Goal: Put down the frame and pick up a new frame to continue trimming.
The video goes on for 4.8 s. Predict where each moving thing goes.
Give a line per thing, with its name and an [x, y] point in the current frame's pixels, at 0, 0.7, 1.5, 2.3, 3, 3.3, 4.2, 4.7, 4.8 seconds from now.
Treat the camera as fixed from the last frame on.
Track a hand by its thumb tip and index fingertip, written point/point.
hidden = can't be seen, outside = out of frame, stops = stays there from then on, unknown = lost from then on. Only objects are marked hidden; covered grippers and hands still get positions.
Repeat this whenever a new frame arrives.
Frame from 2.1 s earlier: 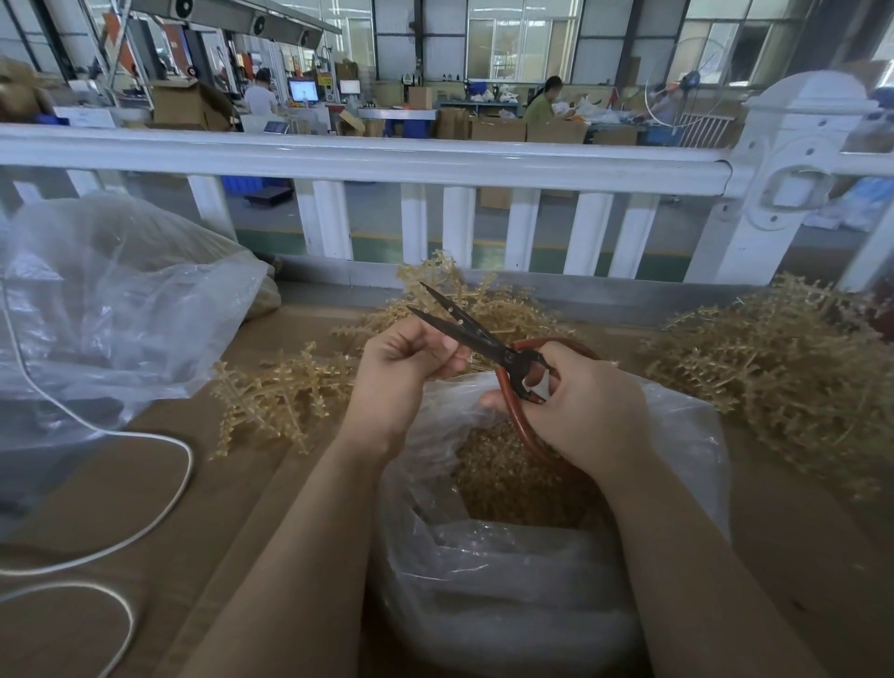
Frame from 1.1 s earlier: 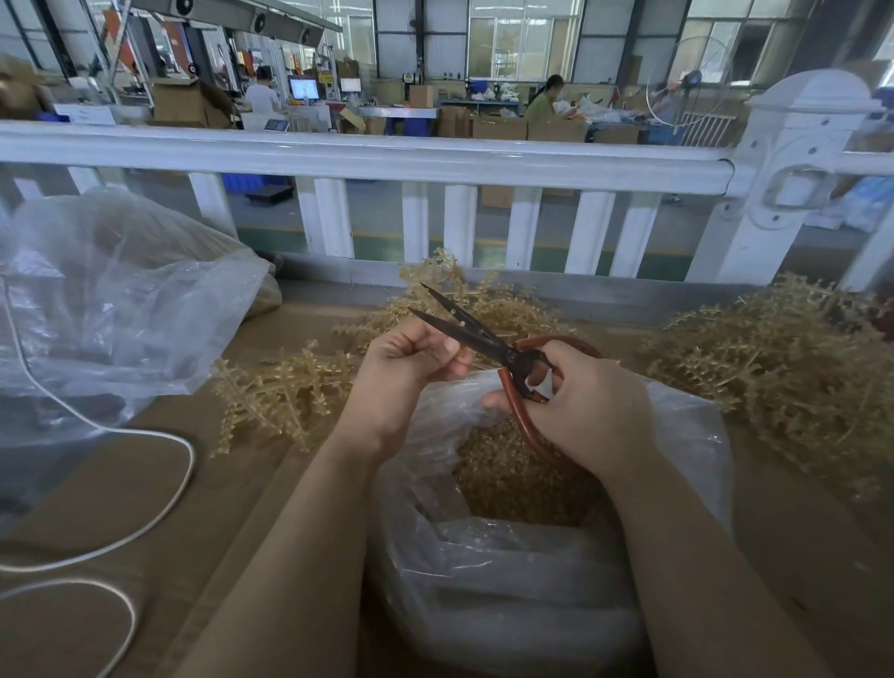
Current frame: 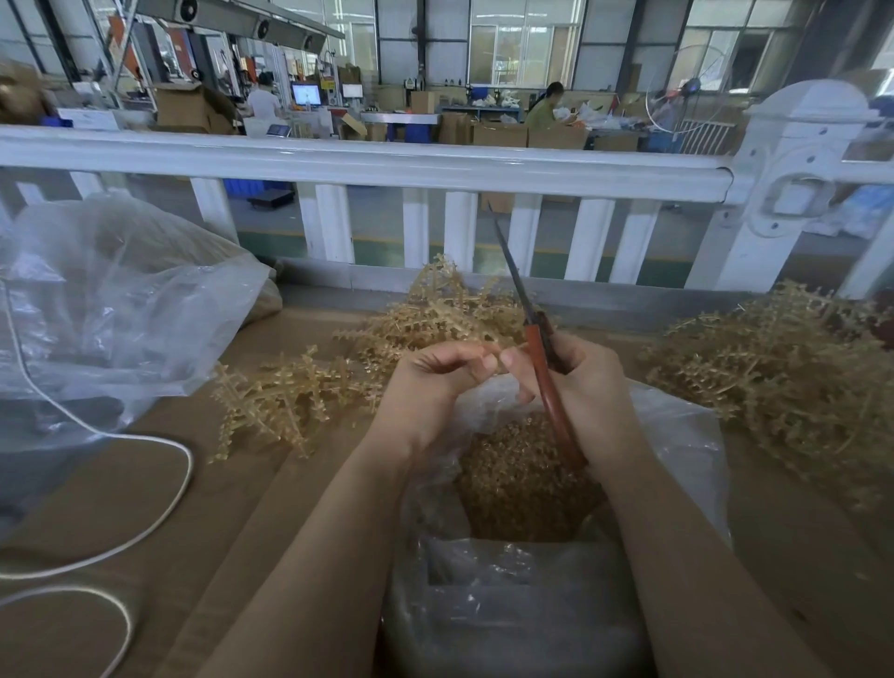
red-handled scissors: [535, 330] [523, 330] [509, 357] [509, 356] [510, 356] [510, 356] [522, 335] [515, 340] [509, 350]
small golden plastic branch frame: [496, 354] [486, 348] [461, 331] [462, 335] [462, 334] [463, 334] [493, 349] [484, 333] [480, 322]
left hand: [491, 365]/[497, 363] [482, 349]/[482, 356] [462, 341]/[473, 336] [453, 338]/[463, 332] [457, 339]/[462, 339] [456, 338]/[453, 349] [494, 365]/[484, 363] [477, 343]/[479, 348] [471, 341]/[468, 351]
right hand: [500, 354]/[507, 367] [487, 360]/[512, 355] [482, 387]/[521, 367] [488, 387]/[521, 367] [483, 385]/[526, 372] [482, 386]/[527, 377] [499, 362]/[510, 367] [482, 375]/[507, 360] [478, 388]/[512, 361]

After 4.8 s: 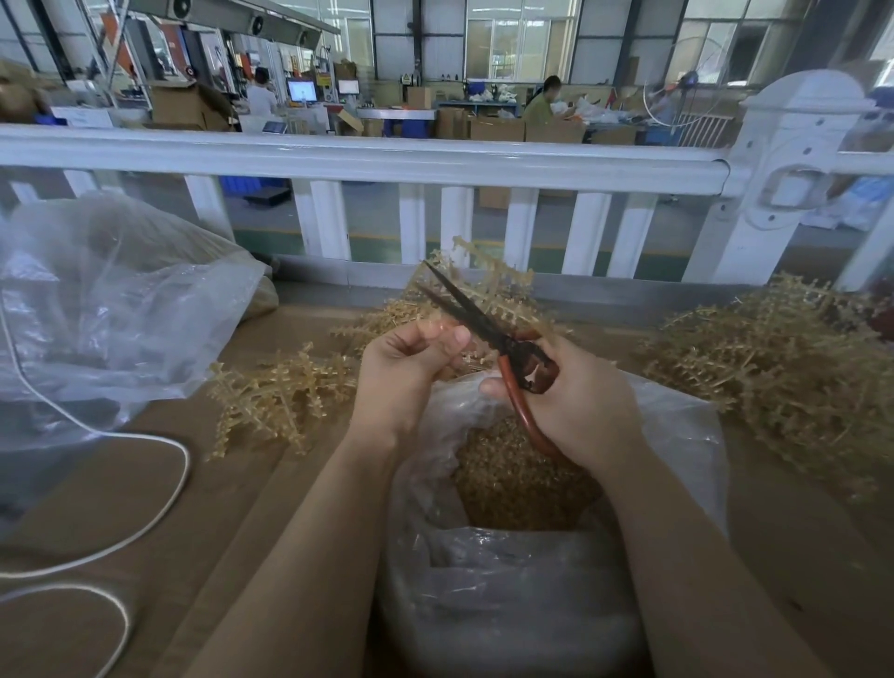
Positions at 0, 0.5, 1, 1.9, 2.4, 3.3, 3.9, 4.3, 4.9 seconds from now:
small golden plastic branch frame: [476, 316] [466, 338] [466, 341] [475, 349] [468, 349] [486, 351] [464, 345] [464, 342] [462, 338]
left hand: [468, 336]/[464, 345] [453, 341]/[467, 338] [460, 340]/[467, 343] [471, 345]/[477, 349] [455, 344]/[452, 347] [478, 347]/[476, 352] [448, 340]/[457, 343] [454, 343]/[468, 344] [455, 341]/[463, 344]
right hand: [475, 383]/[509, 355] [479, 382]/[518, 356] [478, 380]/[519, 365] [478, 380]/[514, 364] [474, 381]/[504, 364] [491, 367]/[501, 370] [476, 386]/[511, 362] stops

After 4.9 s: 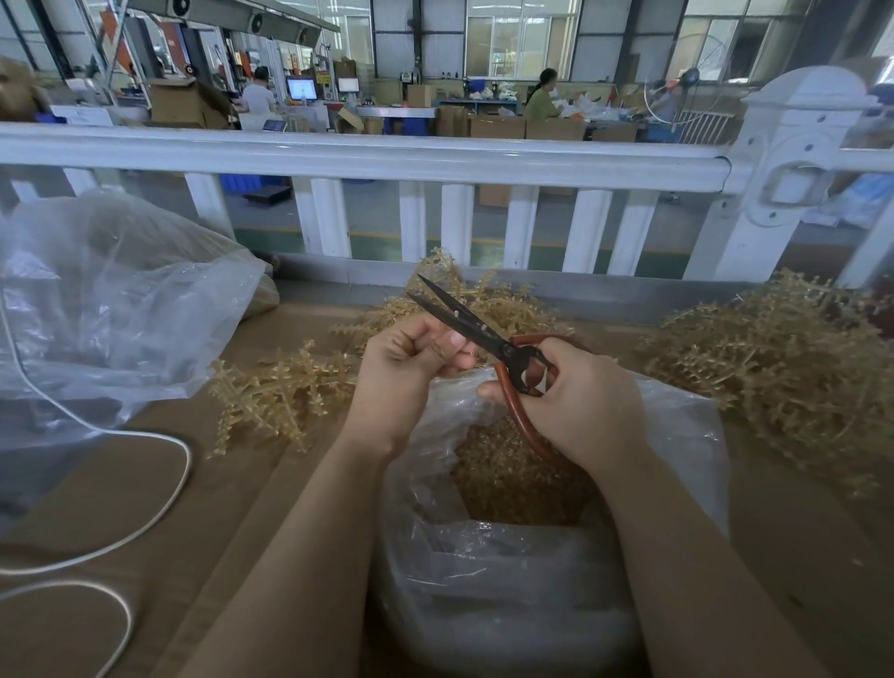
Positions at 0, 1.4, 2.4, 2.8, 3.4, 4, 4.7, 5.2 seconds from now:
red-handled scissors: [506, 352] [548, 321] [538, 329] [534, 332] [573, 308] [529, 321] [535, 322] [534, 316]
small golden plastic branch frame: [464, 335] [503, 353] [499, 368] [490, 370] [464, 328] [478, 335] [486, 380] [485, 383]
left hand: [457, 339]/[465, 342] [481, 367]/[476, 351] [471, 336]/[493, 358] [512, 418]/[516, 403] [474, 346]/[476, 347] [491, 358]/[482, 349] [499, 380]/[497, 366] [511, 374]/[500, 366]
right hand: [479, 379]/[511, 357] [511, 358]/[514, 355] [516, 380]/[512, 402] [504, 369]/[505, 373] [534, 325]/[531, 347] [491, 356]/[499, 362] [496, 355]/[500, 359] [499, 354]/[499, 357]

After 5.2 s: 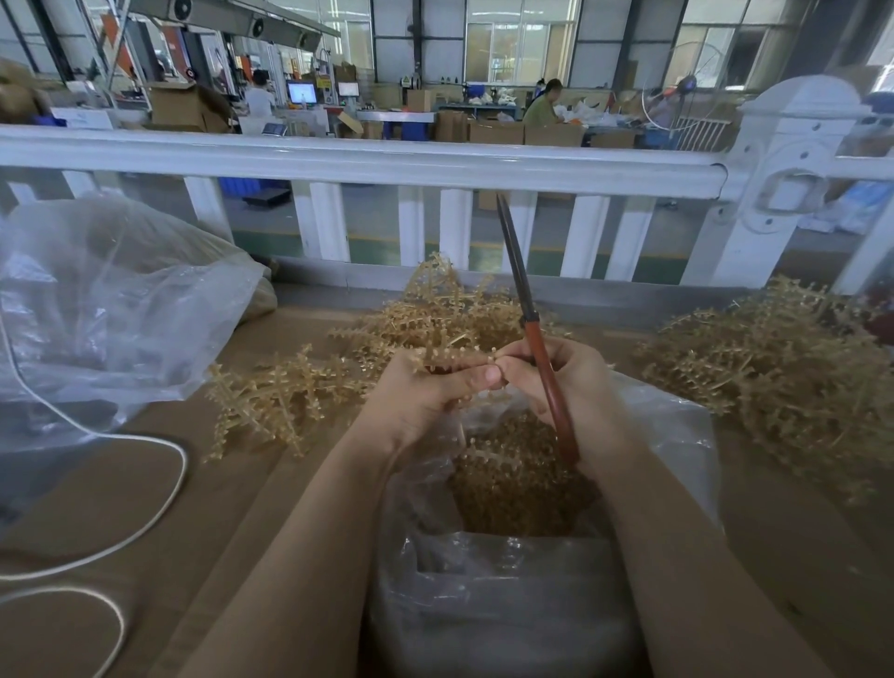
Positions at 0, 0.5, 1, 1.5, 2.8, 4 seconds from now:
red-handled scissors: [531, 322] [515, 333] [528, 332] [527, 331] [504, 375] [502, 379]
small golden plastic branch frame: [482, 389] [460, 383] [475, 390] [458, 390] [414, 395] [404, 400]
left hand: [507, 380]/[497, 371] [478, 362]/[471, 361] [499, 383]/[491, 387] [483, 365]/[484, 368] [449, 351]/[454, 358] [452, 369]/[455, 359]
right hand: [495, 359]/[496, 362] [486, 364]/[501, 372] [494, 363]/[498, 371] [491, 363]/[509, 369] [480, 410]/[513, 397] [481, 415]/[513, 402]

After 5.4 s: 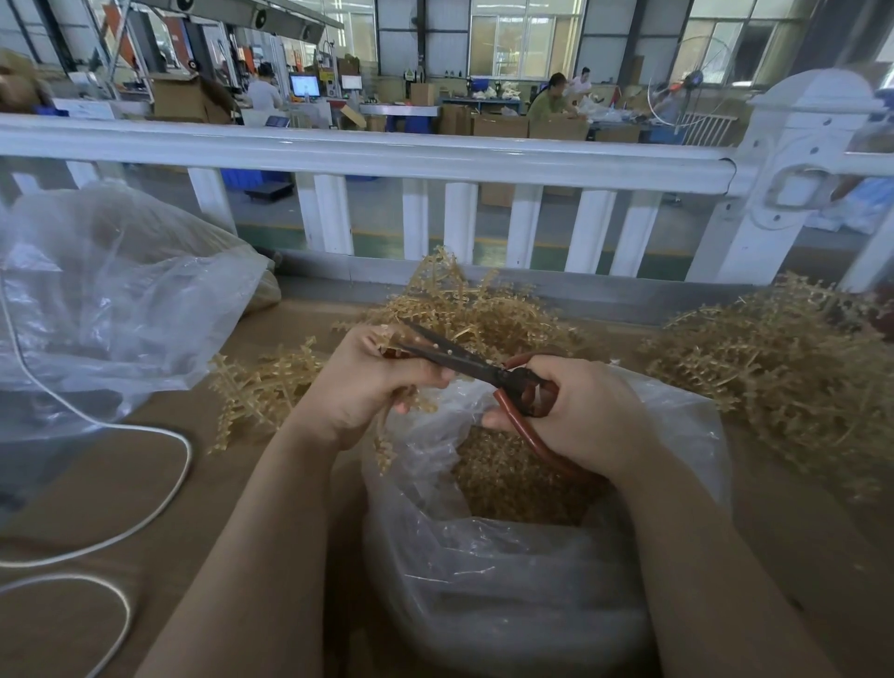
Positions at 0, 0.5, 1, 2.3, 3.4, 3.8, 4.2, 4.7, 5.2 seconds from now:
red-handled scissors: [506, 379] [503, 381] [501, 382] [502, 373] [512, 361] [534, 335] [519, 341] [547, 322] [531, 328]
small golden plastic branch frame: [394, 394] [391, 394] [399, 396] [433, 405] [441, 392] [450, 389] [482, 391] [490, 377] [494, 383]
left hand: [457, 380]/[458, 364] [456, 382]/[454, 368] [462, 390]/[462, 373] [465, 371]/[471, 358] [436, 331]/[452, 338] [456, 350]/[450, 342] [479, 351]/[467, 344] [459, 355]/[469, 333] [477, 340]/[482, 355]
right hand: [477, 410]/[503, 391] [483, 412]/[509, 406] [481, 414]/[506, 403] [482, 406]/[503, 389] [488, 393]/[517, 384] [500, 365]/[515, 371] [494, 380]/[501, 382] [508, 357]/[518, 372] [498, 362]/[515, 372]

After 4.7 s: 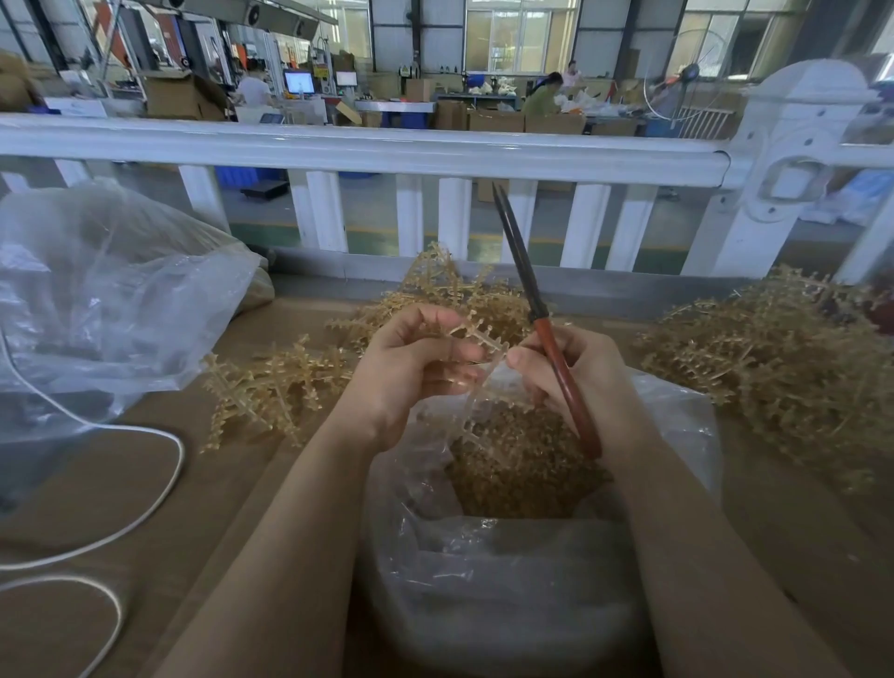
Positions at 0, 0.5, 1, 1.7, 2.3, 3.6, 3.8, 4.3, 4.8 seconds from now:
red-handled scissors: [541, 317] [525, 324] [506, 354] [506, 357] [504, 358] [505, 357] [505, 357] [515, 343] [525, 327]
small golden plastic branch frame: [483, 373] [487, 380] [463, 374] [462, 377] [460, 378] [463, 379] [465, 381] [473, 379] [490, 369]
left hand: [452, 351]/[462, 329] [469, 336]/[475, 351] [437, 336]/[456, 338] [438, 342]/[456, 347] [437, 338]/[452, 346] [451, 344]/[464, 350] [452, 344]/[466, 351] [451, 344]/[466, 353] [474, 345]/[477, 331]
right hand: [502, 353]/[512, 368] [492, 358]/[509, 368] [474, 390]/[506, 365] [478, 394]/[513, 373] [482, 392]/[516, 382] [484, 389]/[515, 376] [480, 390]/[513, 376] [489, 376]/[518, 374] [497, 364]/[507, 367]

